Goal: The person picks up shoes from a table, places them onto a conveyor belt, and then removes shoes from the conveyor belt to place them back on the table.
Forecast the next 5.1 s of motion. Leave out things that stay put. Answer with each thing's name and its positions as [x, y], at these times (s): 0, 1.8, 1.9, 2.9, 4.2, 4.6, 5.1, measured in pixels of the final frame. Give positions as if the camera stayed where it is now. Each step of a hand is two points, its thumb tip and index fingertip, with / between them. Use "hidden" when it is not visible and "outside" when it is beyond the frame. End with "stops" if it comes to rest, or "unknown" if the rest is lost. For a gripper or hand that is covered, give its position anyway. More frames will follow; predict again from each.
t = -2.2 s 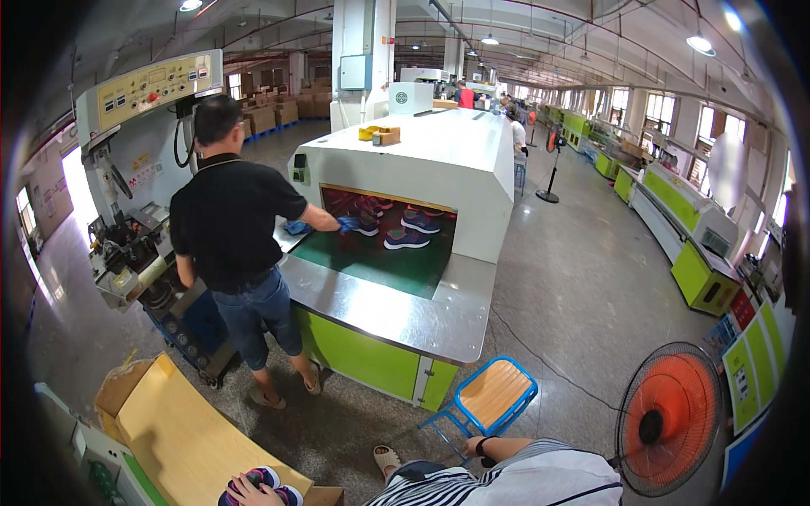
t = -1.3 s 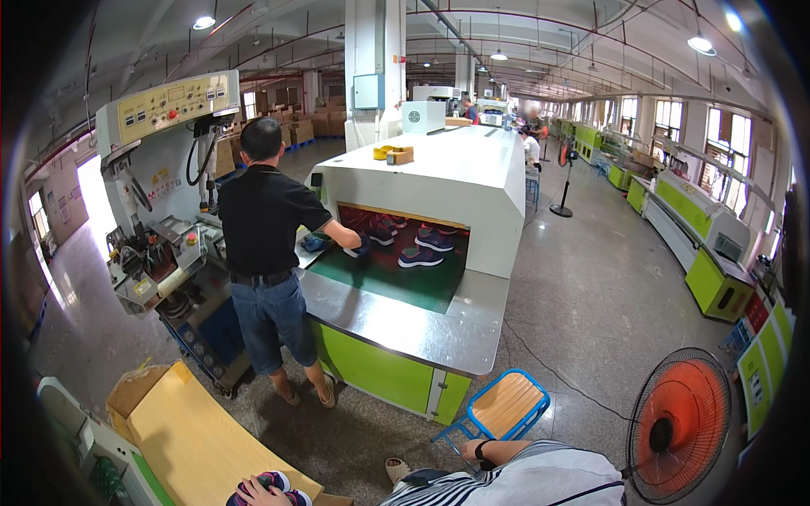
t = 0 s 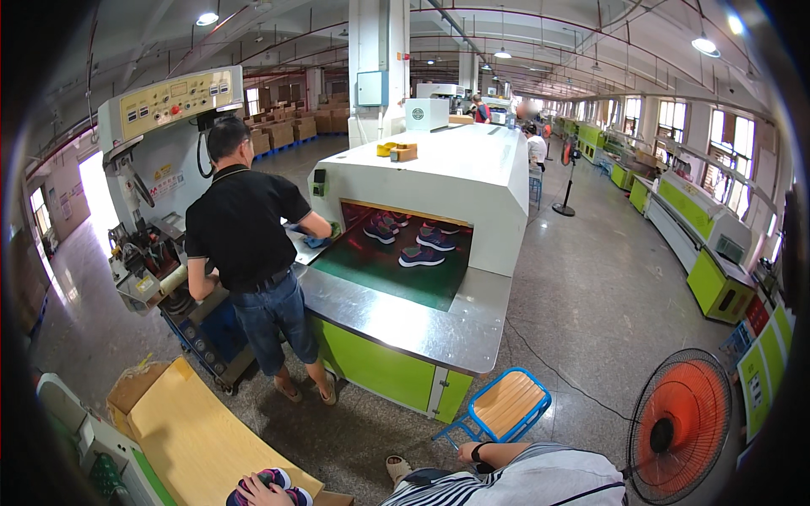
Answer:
left hand: [271, 484]/[252, 475] [265, 482]/[245, 472] [265, 482]/[245, 472] [264, 481]/[245, 472] [278, 481]/[264, 472] [283, 485]/[260, 475] [210, 495]/[190, 503]
right hand: [456, 461]/[460, 460] [459, 465]/[460, 464] [459, 465]/[460, 464] [458, 462]/[460, 461] [461, 460]/[463, 459] [421, 442]/[419, 437] [224, 457]/[220, 461]

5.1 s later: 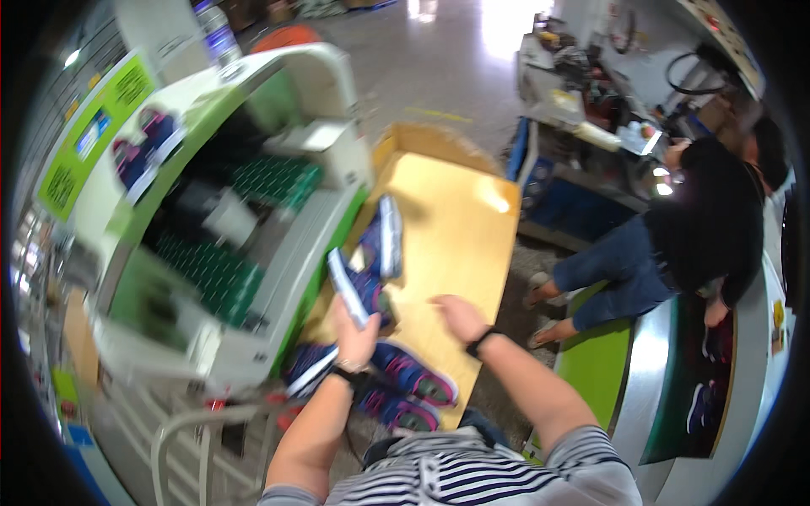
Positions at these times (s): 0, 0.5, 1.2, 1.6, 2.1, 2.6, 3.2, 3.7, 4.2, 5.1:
navy and pink sneaker: [383, 238] [373, 237] [421, 315] [426, 329] [411, 305] [229, 264] [191, 247] stops
navy and pink sneaker: [354, 288] [325, 285] [353, 283] [474, 287] [450, 301] [295, 187] [235, 178] stops
navy and pink sneaker: [310, 367] [310, 367] [310, 367] [310, 367] [310, 367] [310, 367] [310, 358] [320, 365] [454, 281] [472, 296]
navy and pink sneaker: hidden hidden hidden [353, 267] [353, 267] [353, 267] [376, 264] [398, 302] [399, 302] [239, 285]
left hand: [367, 321]/[339, 300] [348, 314]/[307, 289] [340, 288]/[342, 279] [410, 296]/[405, 274] [435, 333]/[399, 307] [246, 282]/[210, 269] [290, 377]/[276, 370] [296, 377]/[292, 372] [430, 341]/[386, 300] [252, 307]/[232, 289]
right hand: [428, 315]/[420, 308] [326, 288]/[345, 240] [410, 351]/[411, 311] [477, 326]/[492, 290] [460, 335]/[475, 305] [330, 202]/[334, 163] [380, 310]/[389, 263] [415, 327]/[419, 283] [468, 314]/[472, 268] [473, 323]/[494, 291]

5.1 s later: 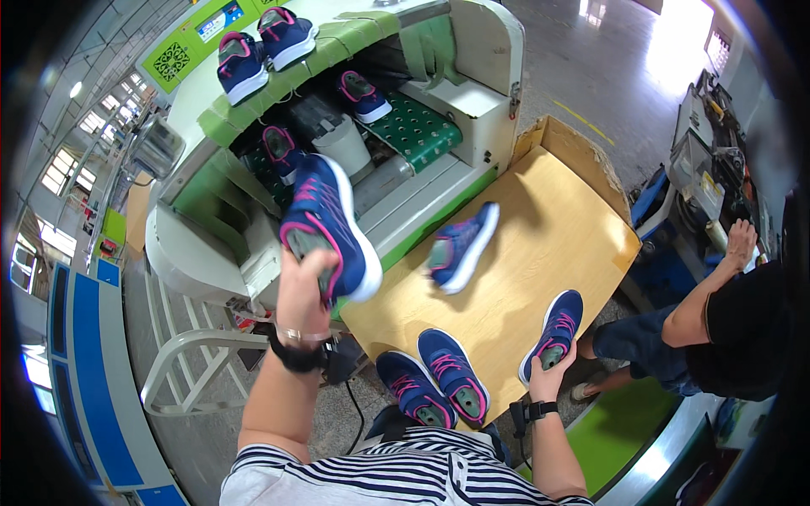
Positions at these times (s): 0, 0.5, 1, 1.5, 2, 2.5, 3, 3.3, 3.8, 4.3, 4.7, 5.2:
navy and pink sneaker: [554, 335] [467, 172] [370, 125] [370, 125] [370, 125] [370, 125] [370, 125] [370, 125] [370, 125] hidden hidden hidden
navy and pink sneaker: [453, 376] [453, 376] [453, 376] [453, 376] [462, 370] [503, 337] [511, 340] [493, 251] [395, 128] [416, 124] hidden hidden
navy and pink sneaker: [414, 390] [414, 390] [414, 390] [414, 390] [414, 390] [414, 390] [414, 390] [414, 390] [414, 390] [418, 387] [444, 409] [449, 425]
navy and pink sneaker: [329, 228] [303, 200] [287, 187] [287, 187] [287, 187] [287, 187] [287, 187] [287, 187] [287, 187] hidden hidden hidden
navy and pink sneaker: [462, 247] [462, 247] [462, 247] [450, 314] [384, 304] [418, 298] [322, 245] [328, 222] [324, 217] [399, 114] stops
left hand: [334, 253]/[321, 224] [313, 213]/[274, 202] [354, 370]/[342, 345] [415, 317]/[420, 277] [393, 324]/[362, 294] [433, 330]/[402, 290] [342, 272]/[301, 246] [341, 230]/[291, 226] [320, 210]/[283, 214] [374, 317]/[365, 282] [385, 345]/[380, 301] [399, 346]/[392, 294]
right hand: [539, 359]/[575, 339] [490, 216]/[520, 172] [426, 263]/[428, 200] [504, 314]/[497, 282] [474, 394]/[492, 358] [502, 374]/[532, 345] [508, 373]/[536, 344] [506, 281]/[529, 253] [404, 154]/[421, 111] [431, 415]/[429, 379] [440, 419]/[458, 385] [437, 467]/[445, 468]

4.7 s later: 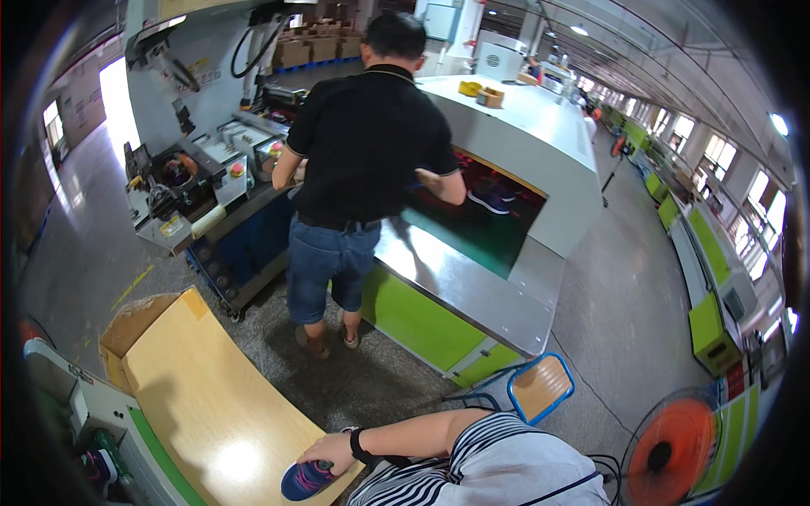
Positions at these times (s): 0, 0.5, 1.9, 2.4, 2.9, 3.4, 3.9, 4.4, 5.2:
left hand: outside outside [293, 500]/[248, 503] [289, 500]/[245, 505] [293, 500]/[249, 502] [295, 502]/outside [294, 503]/outside outside [324, 456]/[299, 458]
right hand: [335, 473]/[300, 462] [418, 451]/[420, 442] [446, 460]/[449, 453] [450, 462]/[453, 458] [452, 461]/[455, 458] [451, 461]/[454, 458] [451, 461]/[454, 457] [463, 459]/[465, 457] [371, 450]/[354, 422]

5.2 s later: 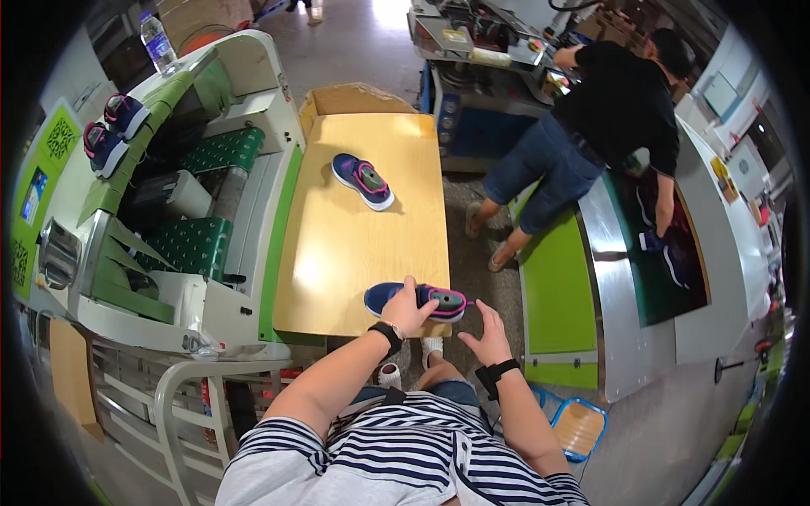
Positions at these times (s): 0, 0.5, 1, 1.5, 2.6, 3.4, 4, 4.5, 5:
navy and pink sneaker: [415, 302] [392, 276] [386, 281] [389, 290] [398, 305] stops
navy and pink sneaker: [362, 181] [362, 181] [362, 175] hidden [398, 265] [395, 264] [395, 265] [397, 265] [409, 268]
navy and pink sneaker: hidden hidden hidden hidden [319, 200] [317, 210] [321, 305] [322, 307] [322, 311]
left hand: [435, 303]/[414, 287] [373, 277]/[371, 264] [348, 283]/[346, 284] [352, 287]/[355, 285] [354, 314]/[351, 306] [305, 239]/[295, 234] [339, 339]/[323, 347] [326, 303]/[304, 299] [316, 294]/[304, 290]
right hand: [465, 336]/[479, 306] [419, 302]/[410, 274] [359, 193]/[369, 161] unknown

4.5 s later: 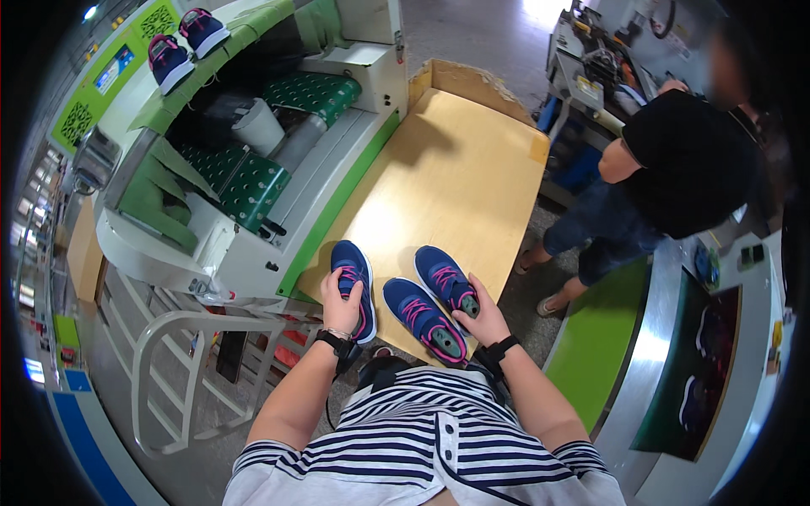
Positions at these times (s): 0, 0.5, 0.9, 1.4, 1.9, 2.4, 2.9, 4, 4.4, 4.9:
left hand: [360, 285]/[341, 270] [354, 270]/[345, 260] [364, 267]/[352, 257] [365, 264]/[355, 255] [366, 262]/[357, 252] [364, 261]/[355, 251] [365, 261]/[356, 250] [360, 260]/[351, 248] [366, 273]/[356, 260] [368, 279]/[358, 268]
right hand: [456, 315]/[470, 276] [469, 411]/[478, 409] [436, 439]/[439, 441] [441, 435]/[449, 432] [440, 440]/[445, 438] [439, 437]/[443, 439] [438, 436]/[441, 439] [435, 436]/[439, 437] [445, 449]/[449, 449] [466, 426]/[474, 420]

